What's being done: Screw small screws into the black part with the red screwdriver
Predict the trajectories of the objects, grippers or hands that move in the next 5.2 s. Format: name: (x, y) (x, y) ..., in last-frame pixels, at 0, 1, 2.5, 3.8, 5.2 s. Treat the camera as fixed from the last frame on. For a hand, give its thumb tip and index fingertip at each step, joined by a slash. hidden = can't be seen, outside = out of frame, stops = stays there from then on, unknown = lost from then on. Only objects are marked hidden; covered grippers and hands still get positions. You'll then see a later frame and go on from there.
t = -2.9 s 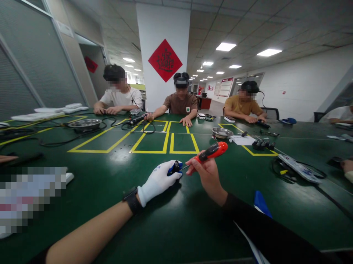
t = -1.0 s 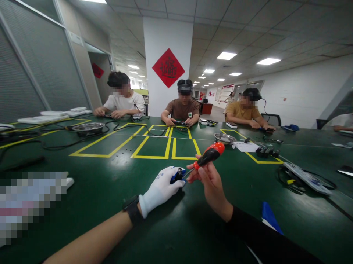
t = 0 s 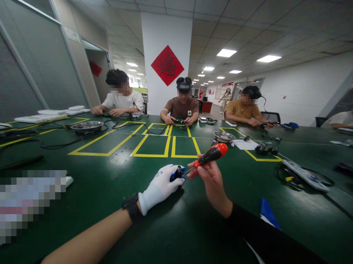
red and black screwdriver: (205, 158) (205, 160) (204, 160) (225, 164) (196, 166)
left hand: (183, 178)/(182, 175) (183, 178)/(183, 175) (183, 178)/(183, 175) (180, 182)/(178, 160) (164, 160)/(163, 155)
right hand: (198, 166)/(199, 159) (198, 166)/(199, 159) (197, 167)/(197, 160) (217, 157)/(214, 160) (195, 162)/(197, 163)

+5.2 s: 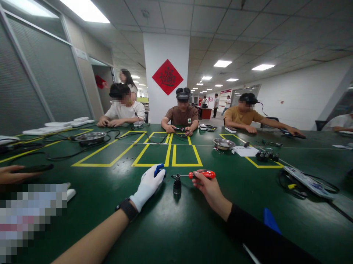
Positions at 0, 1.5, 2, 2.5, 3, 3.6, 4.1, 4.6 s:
left hand: (164, 170)/(163, 165) (165, 174)/(166, 171) (165, 177)/(167, 169) (165, 177)/(169, 173) (167, 182)/(169, 179) (167, 187)/(169, 172) (167, 176)/(169, 173) (161, 167)/(165, 166)
right hand: (195, 172)/(197, 172) (195, 173)/(196, 173) (192, 176)/(192, 174) (194, 173)/(194, 173) (195, 172)/(195, 171) (197, 171)/(196, 171) (199, 170)/(199, 169) (191, 183)/(191, 176)

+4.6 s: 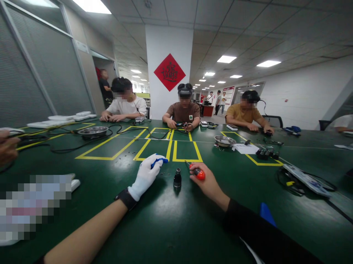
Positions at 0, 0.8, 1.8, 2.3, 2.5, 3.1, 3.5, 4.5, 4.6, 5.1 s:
red and black screwdriver: (196, 172) (190, 174) (189, 177) (189, 175) (188, 174) (188, 174) (188, 174) (188, 178) (189, 178) (188, 173)
left hand: (162, 161)/(166, 160) (167, 166)/(172, 166) (182, 186)/(181, 193) (182, 182)/(181, 190) (183, 180)/(184, 186) (181, 180)/(185, 181) (182, 178)/(187, 182) (182, 183)/(177, 159) (182, 187)/(178, 160) (181, 186)/(183, 173)
right hand: (191, 176)/(192, 170) (187, 179)/(187, 170) (183, 189)/(181, 189) (185, 184)/(183, 185) (187, 181)/(184, 181) (187, 181)/(185, 179) (187, 181)/(185, 179) (190, 175)/(188, 174) (190, 175)/(188, 175) (185, 180)/(183, 181)

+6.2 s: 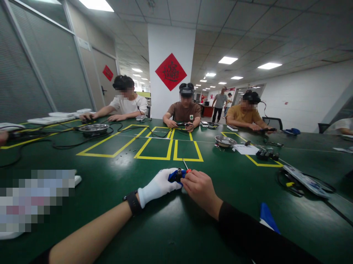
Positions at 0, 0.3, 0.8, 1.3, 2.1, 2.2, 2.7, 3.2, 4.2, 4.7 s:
red and black screwdriver: (189, 172) (189, 173) (188, 172) (188, 172) (191, 173) (192, 171) (211, 152) (210, 159) (206, 163) (207, 160)
left hand: (180, 185)/(183, 179) (180, 185)/(184, 179) (180, 186)/(183, 176) (181, 186)/(183, 177) (181, 178)/(181, 163) (181, 178)/(181, 163) (184, 181)/(181, 162) (184, 182)/(182, 164) (185, 182)/(184, 163) (185, 184)/(185, 165)
right hand: (184, 182)/(182, 184) (184, 182)/(182, 183) (183, 182)/(182, 183) (183, 182)/(183, 184) (192, 183)/(188, 173) (195, 179)/(191, 170) (210, 158)/(216, 153) (217, 157)/(218, 157) (208, 157)/(200, 158) (206, 158)/(203, 155)

